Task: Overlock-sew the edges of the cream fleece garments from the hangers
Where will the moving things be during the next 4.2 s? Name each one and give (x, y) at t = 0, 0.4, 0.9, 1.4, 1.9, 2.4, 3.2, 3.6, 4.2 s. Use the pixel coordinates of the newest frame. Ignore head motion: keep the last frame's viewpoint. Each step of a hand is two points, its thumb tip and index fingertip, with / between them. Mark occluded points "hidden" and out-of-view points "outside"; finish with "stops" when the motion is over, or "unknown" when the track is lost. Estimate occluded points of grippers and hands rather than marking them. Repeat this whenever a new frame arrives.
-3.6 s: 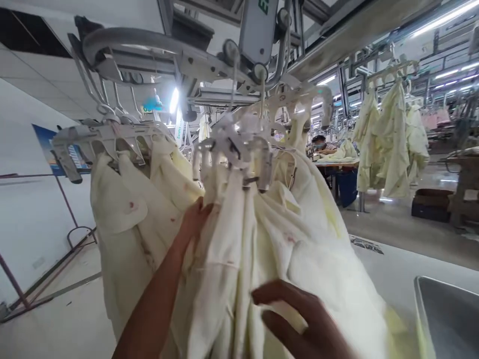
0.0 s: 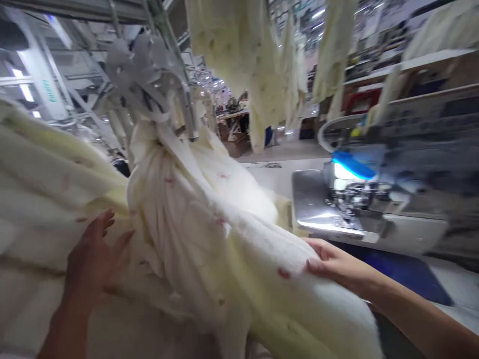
cream fleece garment: (217, 249) (201, 223) (193, 226) (204, 204) (228, 215) (244, 211) (241, 206) (251, 208) (259, 217)
left hand: (157, 219)/(142, 205) (284, 248)/(296, 248) (263, 306)/(272, 308) (270, 246)/(279, 249) (335, 211)/(321, 216) (360, 231)/(345, 243) (337, 215)/(329, 220) (375, 264)/(371, 233) (362, 275)/(382, 271)
right hand: (308, 267)/(283, 260) (310, 237)/(310, 252) (268, 266)/(260, 259) (331, 235)/(326, 254) (371, 224)/(383, 241) (384, 256)/(359, 262) (370, 240)/(353, 228) (368, 258)/(370, 239) (377, 286)/(387, 307)

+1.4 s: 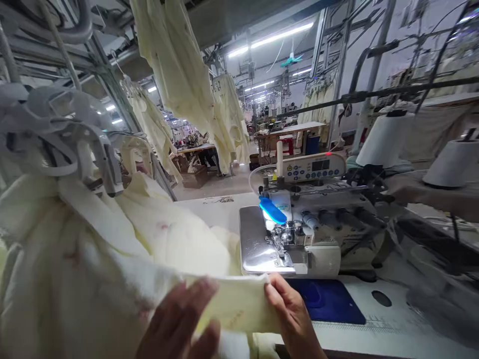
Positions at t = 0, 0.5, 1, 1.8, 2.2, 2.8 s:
cream fleece garment: (120, 279) (166, 276) (178, 274) (180, 261) (190, 265) (194, 278)
left hand: (203, 322)/(215, 321) (268, 249)/(259, 255) (284, 271)/(276, 287) (271, 252)/(266, 258) (300, 305)/(293, 270) (293, 323)/(305, 313)
right hand: (263, 283)/(264, 305) (294, 257)/(304, 273) (303, 297)/(291, 304) (295, 276)/(284, 263) (297, 297)/(296, 273) (305, 332)/(318, 354)

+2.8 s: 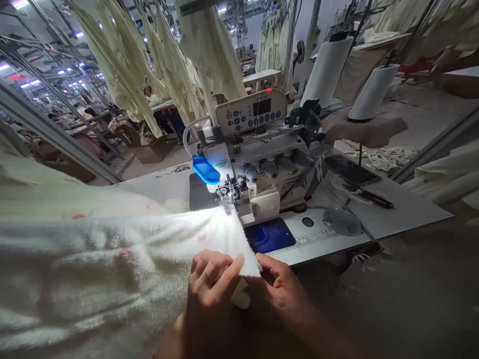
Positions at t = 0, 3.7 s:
cream fleece garment: (112, 274) outside

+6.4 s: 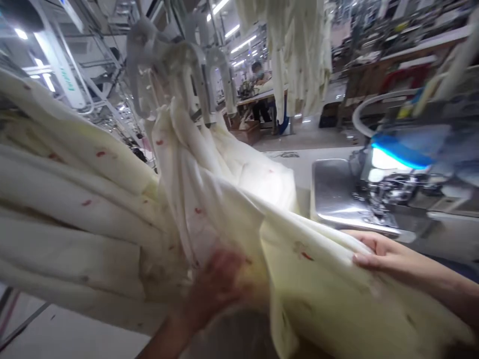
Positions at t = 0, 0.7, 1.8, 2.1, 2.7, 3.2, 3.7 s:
cream fleece garment: hidden (246, 224) (271, 202) (271, 208) (304, 210) (324, 212) (304, 210)

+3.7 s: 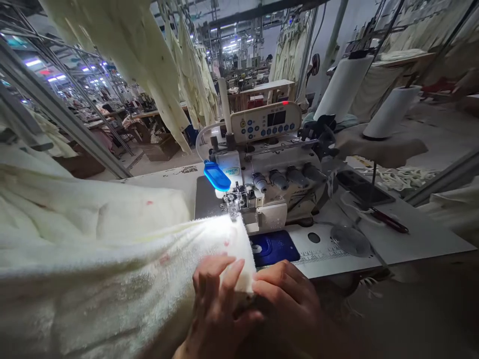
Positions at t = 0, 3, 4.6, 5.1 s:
cream fleece garment: (120, 279) outside hidden hidden

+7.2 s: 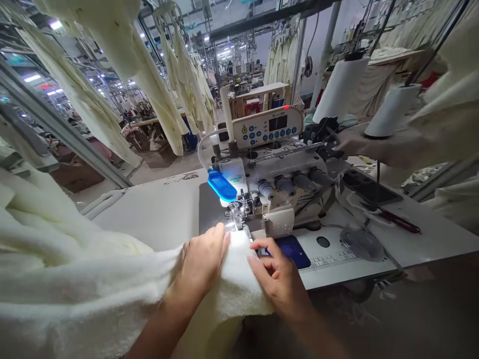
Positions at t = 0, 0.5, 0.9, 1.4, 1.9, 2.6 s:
cream fleece garment: (105, 284) (124, 279) (130, 293) (128, 304) (123, 311) (148, 282)
left hand: (223, 235)/(218, 245) (239, 246)/(235, 230) (245, 293)/(256, 283) (254, 330)/(265, 320) (254, 321)/(258, 313) (218, 265)/(240, 247)
right hand: (249, 256)/(248, 252) (252, 256)/(250, 234) (248, 282)/(253, 287) (268, 318)/(273, 342) (282, 320)/(267, 315) (261, 262)/(256, 261)

